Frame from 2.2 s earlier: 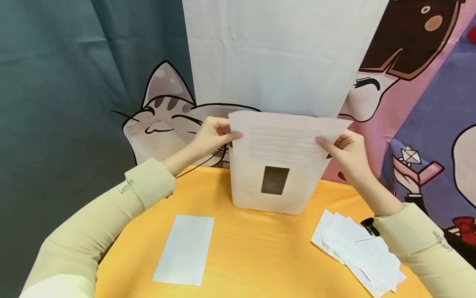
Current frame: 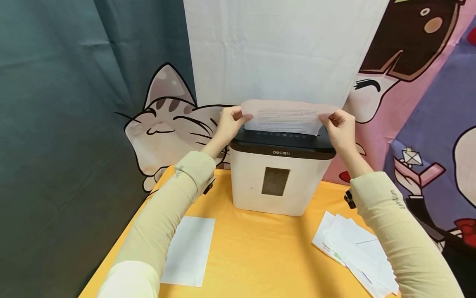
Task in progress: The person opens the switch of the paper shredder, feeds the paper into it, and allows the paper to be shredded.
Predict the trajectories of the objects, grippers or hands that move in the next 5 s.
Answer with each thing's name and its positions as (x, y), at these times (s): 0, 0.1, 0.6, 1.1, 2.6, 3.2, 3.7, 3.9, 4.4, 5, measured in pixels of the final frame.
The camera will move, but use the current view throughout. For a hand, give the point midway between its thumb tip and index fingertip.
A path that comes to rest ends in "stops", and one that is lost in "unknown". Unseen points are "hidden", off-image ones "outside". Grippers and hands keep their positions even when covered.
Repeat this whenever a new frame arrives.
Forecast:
paper sheet with printed text: (286, 118) (285, 118) (284, 119) (285, 120) (282, 128) (281, 131) hidden hidden hidden hidden
left hand: (250, 117) (251, 118) (250, 119) (251, 115) (250, 124) (250, 125) (246, 128) (242, 133) (230, 148) (213, 167)
right hand: (318, 114) (318, 114) (317, 116) (316, 120) (314, 128) (312, 129) (310, 136) (311, 140) (301, 155) (284, 185)

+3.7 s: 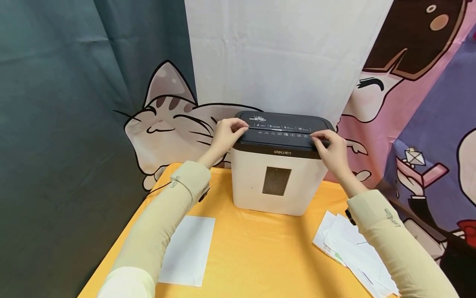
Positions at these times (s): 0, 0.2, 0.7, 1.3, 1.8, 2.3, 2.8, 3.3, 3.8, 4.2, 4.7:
left hand: (247, 127) (243, 132) (231, 147) (213, 167) (201, 186) (201, 201) (200, 210) (189, 216) (182, 217) stops
right hand: (313, 136) (313, 140) (303, 155) (286, 185) (269, 200) (230, 225) (193, 264) (182, 286) (189, 280) (194, 270) (210, 261)

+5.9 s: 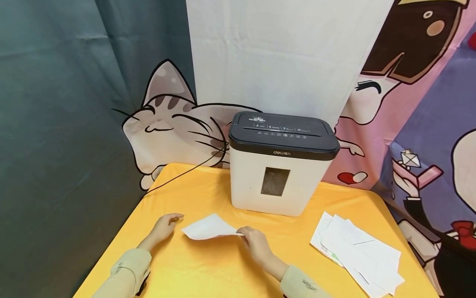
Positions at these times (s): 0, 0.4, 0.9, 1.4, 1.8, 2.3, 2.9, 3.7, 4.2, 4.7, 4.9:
paper sheet with purple stripes on one side: (211, 228) (225, 224) (239, 223) (244, 221) (254, 210) (259, 207) (263, 195) (269, 176) (278, 166) (282, 149) (284, 141)
left hand: (177, 221) (184, 219) (197, 216) (209, 225) (217, 219) (227, 216) (232, 197) (243, 174) (249, 165) (249, 145) (251, 137)
right hand: (238, 237) (252, 235) (262, 229) (266, 229) (273, 227) (281, 222) (286, 210) (295, 190) (307, 176) (313, 155) (317, 146)

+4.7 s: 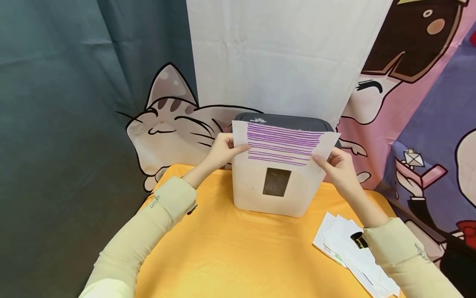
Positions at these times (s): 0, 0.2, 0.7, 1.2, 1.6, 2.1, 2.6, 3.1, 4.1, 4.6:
paper sheet with purple stripes on one side: (281, 149) (283, 140) (287, 131) (287, 124) (289, 121) (288, 117) (287, 114) (287, 115) (285, 124) (284, 128)
left hand: (250, 145) (251, 137) (258, 123) (259, 118) (259, 118) (258, 116) (254, 109) (252, 108) (250, 118) (255, 118)
right hand: (313, 155) (317, 146) (318, 134) (316, 127) (316, 121) (314, 119) (317, 115) (321, 116) (317, 127) (315, 125)

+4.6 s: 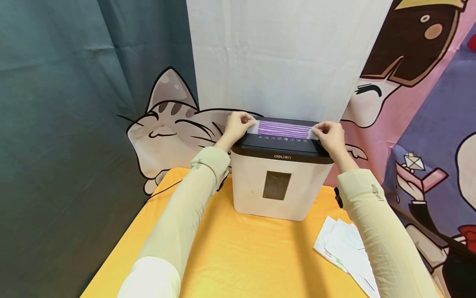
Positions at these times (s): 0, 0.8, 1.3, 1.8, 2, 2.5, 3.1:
left hand: (254, 121) (257, 122) (258, 123) (257, 128) (257, 128) (267, 146) (284, 184)
right hand: (314, 128) (310, 128) (311, 129) (316, 134) (321, 137) (344, 155) (363, 193)

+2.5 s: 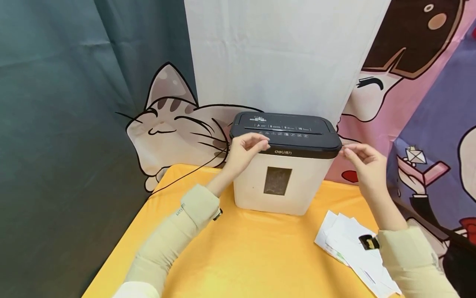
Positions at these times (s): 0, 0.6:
left hand: (267, 142) (285, 180)
right hand: (345, 150) (364, 188)

